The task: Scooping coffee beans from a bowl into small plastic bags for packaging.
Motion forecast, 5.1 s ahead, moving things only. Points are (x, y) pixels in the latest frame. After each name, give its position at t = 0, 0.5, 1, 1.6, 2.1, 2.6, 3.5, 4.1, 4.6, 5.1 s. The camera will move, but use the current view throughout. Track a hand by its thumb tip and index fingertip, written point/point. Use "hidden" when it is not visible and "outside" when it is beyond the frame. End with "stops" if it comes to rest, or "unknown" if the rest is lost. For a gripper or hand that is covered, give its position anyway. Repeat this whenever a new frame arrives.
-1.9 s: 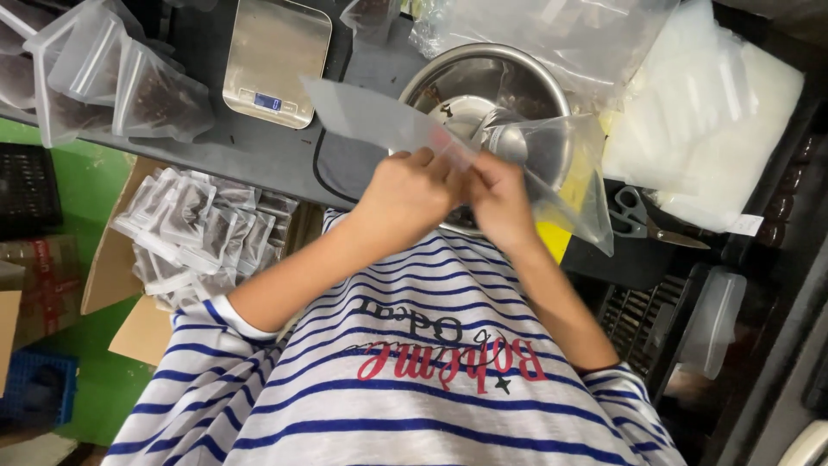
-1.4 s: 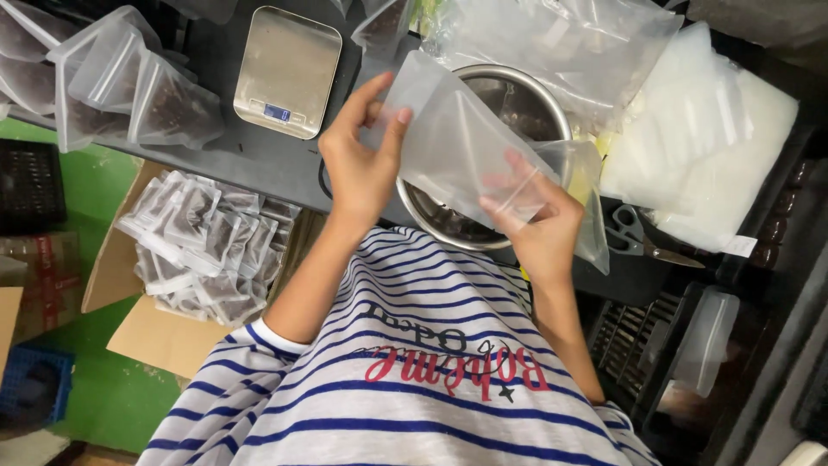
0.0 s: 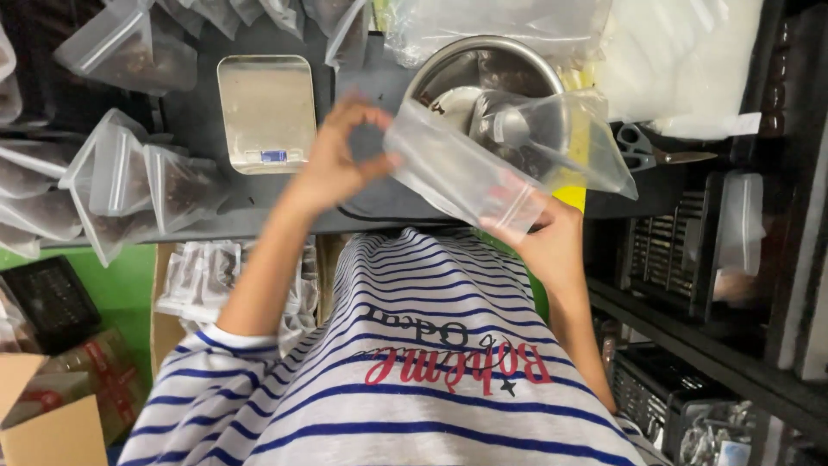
frosted zip pouch: (463, 172) (468, 200) (474, 186) (479, 191) (515, 197) (513, 164) (473, 123) (480, 125) (489, 134) (512, 162)
large metal spoon: (550, 155) (557, 158) (583, 147) (572, 186) (634, 167) (685, 152) (569, 150) (552, 186) (610, 180) (630, 189)
clear plastic supply bag of beans: (550, 140) (549, 139) (554, 155) (584, 175) (642, 212) (642, 212) (545, 146) (548, 180) (557, 180) (557, 180)
left hand: (400, 161)/(388, 127) (495, 212)/(488, 155) (456, 143)/(478, 153) (454, 153)/(493, 150) (524, 212)/(507, 149) (536, 190)/(549, 114) (498, 158)/(453, 85) (504, 148)/(458, 78) (515, 162)/(470, 85) (524, 195)/(501, 121)
right hand: (470, 223)/(501, 180) (606, 183)/(591, 171) (612, 145)/(604, 131) (594, 197)/(590, 192) (667, 180)/(657, 168) (736, 173)/(728, 154) (593, 159)/(572, 145) (580, 184)/(556, 177) (642, 186)/(630, 178) (664, 204)/(656, 196)

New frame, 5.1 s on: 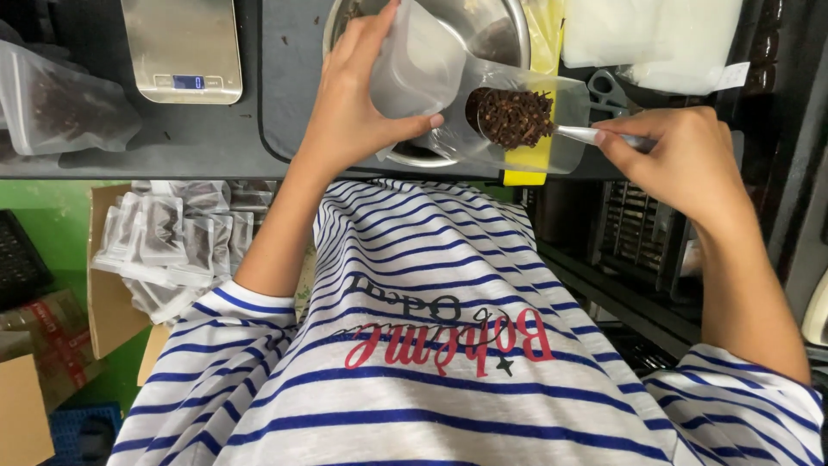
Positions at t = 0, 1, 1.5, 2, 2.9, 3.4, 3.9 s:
frosted zip pouch: (417, 67) (426, 43) (393, 44) (379, 45) (416, 75) (423, 57) hidden
large metal spoon: (582, 133) (524, 115) (501, 108) (499, 138) (574, 152) (633, 34) (582, 36)
clear plastic supply bag of beans: (505, 119) (505, 119) (481, 120) (480, 129) (492, 125) stops
left hand: (438, 117)/(395, 5) (446, 81)/outside (421, 82)/outside (414, 81)/outside (434, 115)/(397, 8) (436, 92)/(406, 8) unknown
right hand: (606, 136)/(599, 128) (666, 62)/(647, 73) (523, 118)/(502, 79) (522, 136)/(503, 134) (602, 159)/(592, 151) (690, 57)/(680, 46) (643, 114)/(671, 170)

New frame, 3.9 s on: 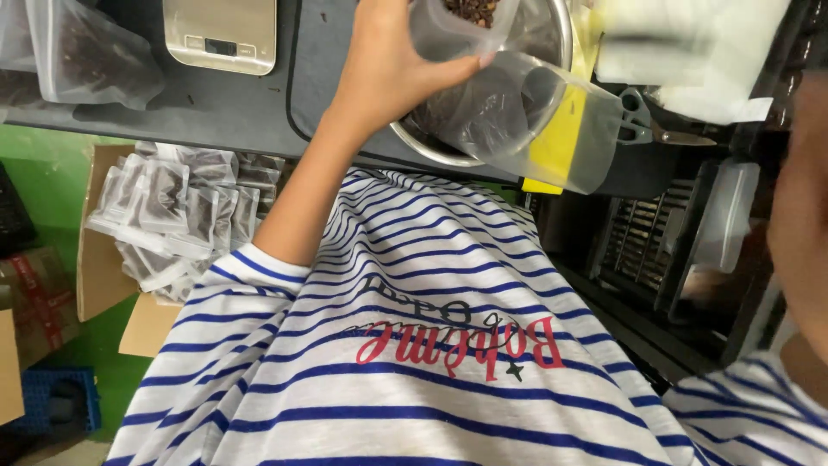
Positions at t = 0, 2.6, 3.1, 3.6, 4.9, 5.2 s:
frosted zip pouch: hidden (385, 10) (272, 12) (192, 14) (408, 85) (414, 81)
large metal spoon: (673, 45) hidden (778, 169) (739, 205) (570, 104) (616, 86)

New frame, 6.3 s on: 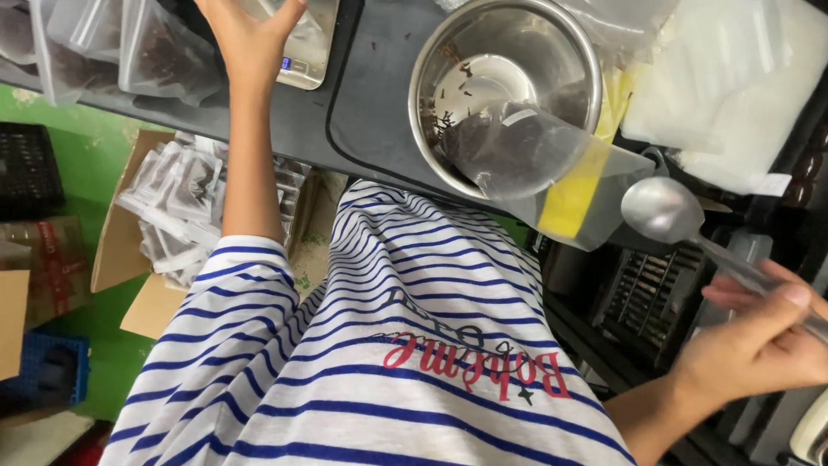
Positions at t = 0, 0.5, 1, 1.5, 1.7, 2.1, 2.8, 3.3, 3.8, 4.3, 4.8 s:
frosted zip pouch: hidden hidden outside (428, 134) (415, 139) (405, 154) (308, 248) (263, 259) (184, 238) (177, 183) (194, 193)
large metal spoon: (731, 263) (695, 242) (551, 131) stops
right hand: (803, 285)/(763, 267) (738, 246)/(695, 245) (693, 221)/(760, 211) (476, 190)/(537, 71) (437, 198)/(494, 73) (415, 183)/(428, 122) (334, 214)/(339, 223) (286, 225)/(273, 197) (325, 237)/(321, 223) (347, 220)/(346, 208) (383, 175)/(369, 166)

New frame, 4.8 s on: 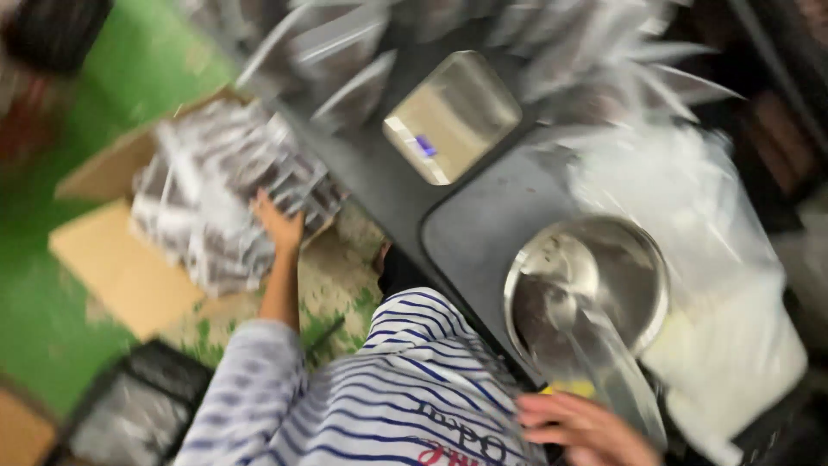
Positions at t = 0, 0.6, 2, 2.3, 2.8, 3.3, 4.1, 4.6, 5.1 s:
frosted zip pouch: hidden (818, 363) (661, 318) (621, 276) (599, 261) (679, 256) (721, 309) (725, 331) (724, 330)
left hand: (304, 210)/(263, 190) (459, 271)/(445, 246) (733, 393)/(739, 384) (767, 438)/(751, 421) (756, 391)/(727, 398) (781, 400)/(773, 399) outside outside outside
right hand: (576, 449)/(545, 403) (755, 354)/(798, 362) (769, 425)/(771, 424) (695, 420)/(722, 406) (753, 386)/(738, 408) (777, 426)/(766, 397) outside outside outside

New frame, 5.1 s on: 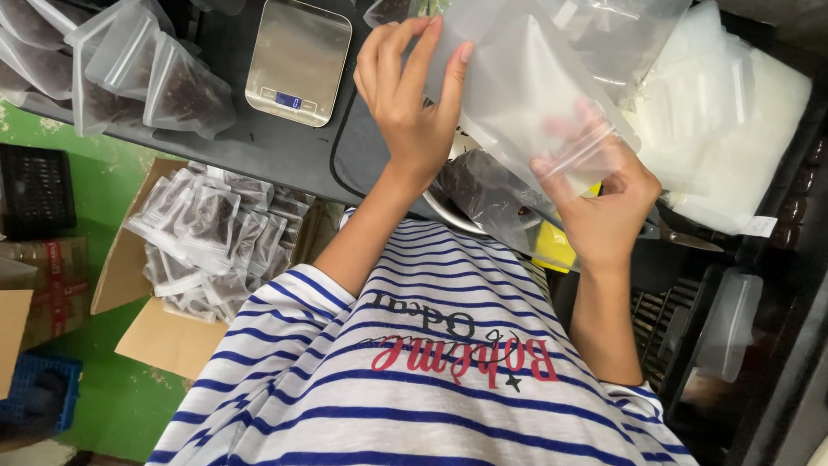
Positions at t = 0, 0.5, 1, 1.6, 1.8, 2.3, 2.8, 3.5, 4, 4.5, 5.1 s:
frosted zip pouch: (530, 91) (523, 94) (551, 132) (453, 156) (456, 176) (472, 181) (470, 182) (503, 139) (511, 125) (487, 120) (480, 117)
large metal spoon: hidden hidden hidden (528, 207) (565, 199) (554, 187) (572, 184) (660, 216) (666, 131) (585, 184) (547, 192)
clear plastic supply bag of beans: (505, 205) (505, 205) (505, 205) (535, 208) (536, 199) (538, 179) (553, 182) (591, 184) (591, 184) (544, 188) (536, 191)
left hand: (462, 43)/(440, 26) (458, 54)/(449, 62) (514, 202)/(553, 78) (446, 98)/(460, 109) (453, 120)/(467, 134) (442, 135)/(477, 155) (445, 126)/(480, 158) (521, 185)/(532, 99) (547, 156)/(527, 72) (518, 150)/(476, 57) (507, 150)/(472, 58)
right hand: (535, 156)/(554, 143) (527, 156)/(576, 109) (553, 184)/(575, 162) (529, 208)/(542, 233) (595, 196)/(585, 191) (568, 187)/(559, 180) (593, 190)/(584, 189) (685, 221)/(686, 221) (708, 139)/(720, 146) (642, 227)/(625, 201) (563, 204)/(555, 197)

